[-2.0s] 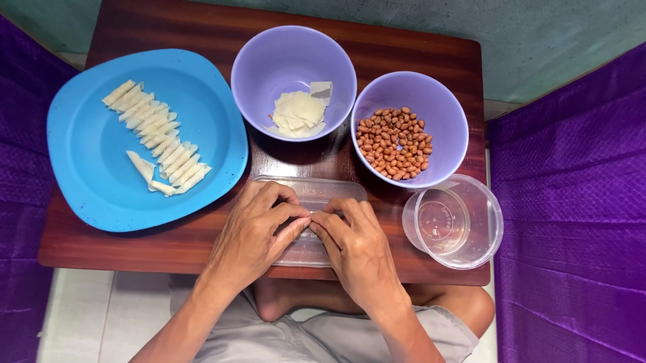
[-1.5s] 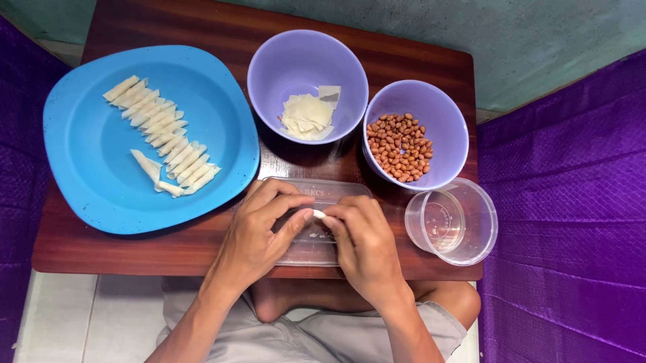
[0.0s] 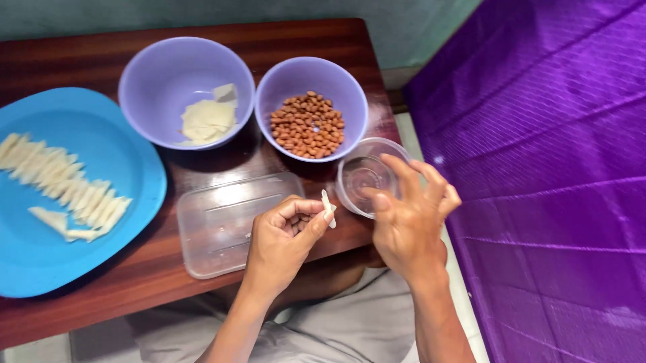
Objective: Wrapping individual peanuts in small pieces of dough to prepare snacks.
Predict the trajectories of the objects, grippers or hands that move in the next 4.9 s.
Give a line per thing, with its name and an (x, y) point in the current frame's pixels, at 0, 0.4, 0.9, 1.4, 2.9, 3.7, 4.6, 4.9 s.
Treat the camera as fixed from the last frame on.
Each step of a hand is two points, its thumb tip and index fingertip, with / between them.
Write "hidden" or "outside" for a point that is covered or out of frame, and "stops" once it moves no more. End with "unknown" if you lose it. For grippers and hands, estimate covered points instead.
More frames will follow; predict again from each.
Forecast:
rolled dough stick: (328, 209) (335, 209) (337, 213) (336, 211) (329, 225) (318, 223) (311, 226) (294, 228)
left hand: (327, 220)/(327, 214) (334, 217)/(336, 215) (335, 218)/(336, 219) (334, 219)/(337, 219) (325, 236)/(322, 231) (319, 238)/(315, 233) (312, 242)/(312, 234) (285, 242)/(286, 232)
right hand: (373, 192)/(361, 191) (389, 195)/(360, 196) (371, 229)/(343, 209) (367, 229)/(343, 213) (333, 250)/(359, 233) (332, 248)/(365, 226) (323, 252)/(353, 236) (301, 255)/(331, 231)

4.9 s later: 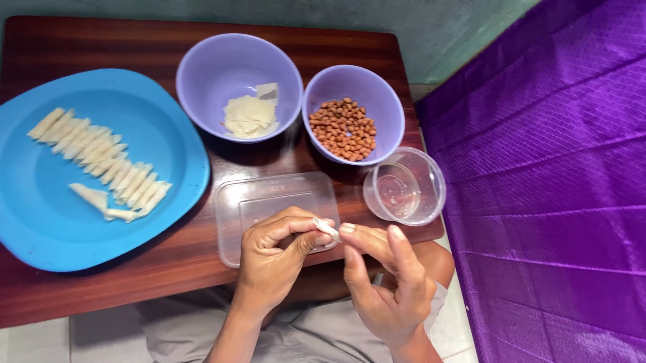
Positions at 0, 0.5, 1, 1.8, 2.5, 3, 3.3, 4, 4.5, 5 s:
rolled dough stick: (326, 228) (197, 233) (66, 195) (100, 188) stops
flat square dough wrapper: (266, 92) (266, 92) (266, 92) (266, 92) (266, 92) (258, 114) (243, 111) (298, 184) (309, 210) (307, 208)
left hand: (329, 239)/(330, 230) (177, 260)/(181, 238) outside outside (193, 86)/(204, 67) (180, 81)/(190, 49) (182, 80)/(189, 52) (279, 174)/(289, 170) (302, 201)/(303, 197) (306, 215)/(307, 204)
right hand: (345, 253)/(392, 231) (191, 249)/(187, 198) (37, 208)/outside (105, 192)/(81, 146) (252, 164)/(238, 128) (271, 103)/(267, 107) (247, 103)/(257, 113) (316, 190)/(310, 177) (319, 213)/(325, 191) (324, 214)/(330, 194)

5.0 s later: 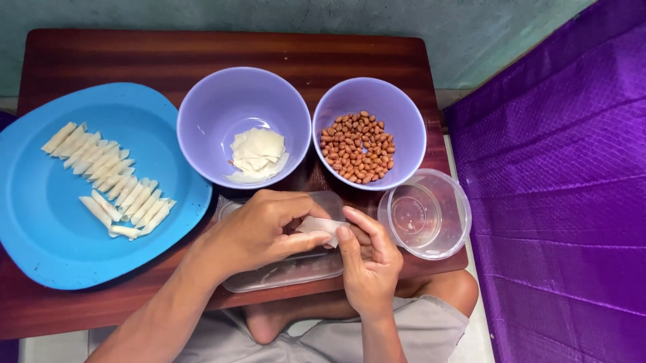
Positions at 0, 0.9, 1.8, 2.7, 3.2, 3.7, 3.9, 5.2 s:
flat square dough wrapper: (321, 230) (327, 227) (331, 239) (346, 235) (332, 243) (323, 252) (326, 250) (333, 249)
left hand: (320, 243)/(321, 230) (310, 243)/(312, 234) (313, 238)/(322, 222) (312, 238)/(297, 236) (307, 246)/(322, 217) (298, 265)/(315, 247) (303, 255)/(323, 240) (314, 251)/(312, 244)
right hand: (340, 235)/(346, 213) (330, 240)/(348, 212) (336, 246)/(356, 215) (350, 238)/(366, 216) (339, 247)/(349, 226) (325, 250)/(343, 227) (329, 251)/(348, 225) (332, 250)/(348, 226)

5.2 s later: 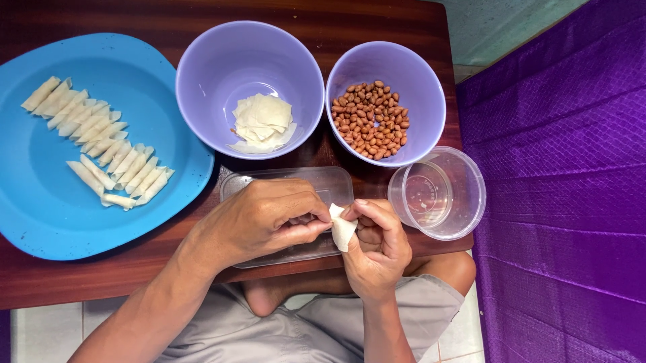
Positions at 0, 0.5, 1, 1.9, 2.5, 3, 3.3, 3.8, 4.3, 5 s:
flat square dough wrapper: (342, 228) (341, 230) (341, 227) (323, 214) (318, 221) stops
left hand: (322, 229)/(321, 222) (320, 231)/(321, 222) (320, 234)/(325, 226) (317, 230)/(313, 224) (311, 230)/(305, 226) (304, 232)/(299, 228) (304, 234)/(299, 228) (304, 233)/(299, 228) (306, 235)/(301, 229) (300, 234)/(299, 230)
right hand: (338, 229)/(358, 205) (338, 233)/(361, 213) (335, 229)/(361, 215) (327, 223)/(355, 208) (323, 221)/(348, 202) (320, 224)/(344, 198) (320, 225)/(346, 196) (320, 224)/(346, 194) (321, 226)/(350, 192) (331, 221)/(352, 193)

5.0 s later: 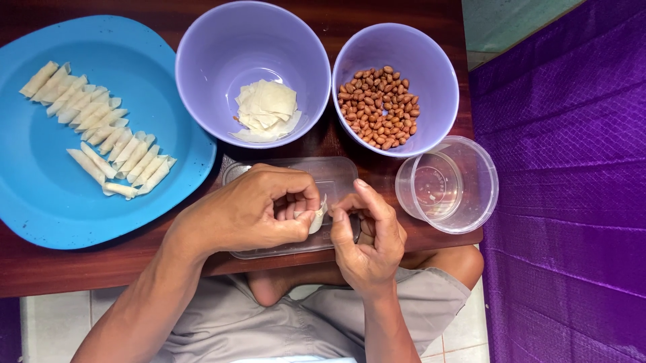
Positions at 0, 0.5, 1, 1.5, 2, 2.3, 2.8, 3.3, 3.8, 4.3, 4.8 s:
flat square dough wrapper: (318, 216) (315, 219) (319, 210) (325, 205) (326, 207) (326, 207) (315, 214) (305, 200) (300, 195) (298, 196) (303, 203)
left hand: (304, 226)/(302, 222) (307, 223)/(305, 221) (312, 219)/(312, 218) (311, 223)/(307, 223) (311, 226)/(309, 223) (313, 225)/(311, 224) (309, 217)/(309, 217) (296, 203)/(293, 203) (290, 199)/(282, 202) (287, 195)/(277, 206) (292, 203)/(278, 214)
right hand: (336, 213)/(359, 184) (322, 219)/(355, 192) (326, 218)/(357, 191) (325, 220)/(353, 187) (326, 223)/(356, 182) (327, 222)/(358, 182) (334, 221)/(372, 183) (347, 205)/(374, 172) (342, 223)/(357, 176) (350, 200)/(358, 158) (339, 187)/(349, 146)

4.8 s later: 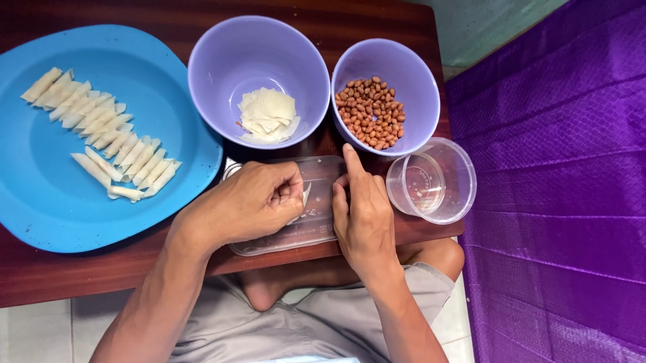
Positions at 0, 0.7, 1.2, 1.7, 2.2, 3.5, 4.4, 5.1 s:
flat square dough wrapper: (305, 198) (289, 209) (214, 160) (176, 175) (230, 189) (305, 210) (297, 210) (300, 206)
clear rectangular plastic lid: (292, 205) (291, 233) (345, 157) (322, 218) (302, 197) (295, 214) stops
left hand: (295, 198)/(283, 208) (276, 222)/(279, 211) (192, 172)/(186, 169) (151, 182)/(142, 174) (212, 198)/(207, 190) (293, 217)/(294, 204) (291, 213)/(282, 206) (341, 141)/(344, 136)
right hand: (336, 184)/(344, 145) (333, 263)/(334, 250) (358, 217)/(371, 216) (350, 260)/(342, 244) (331, 235)/(325, 215) (317, 225)/(317, 203) (330, 222)/(324, 210) (352, 127)/(344, 111)

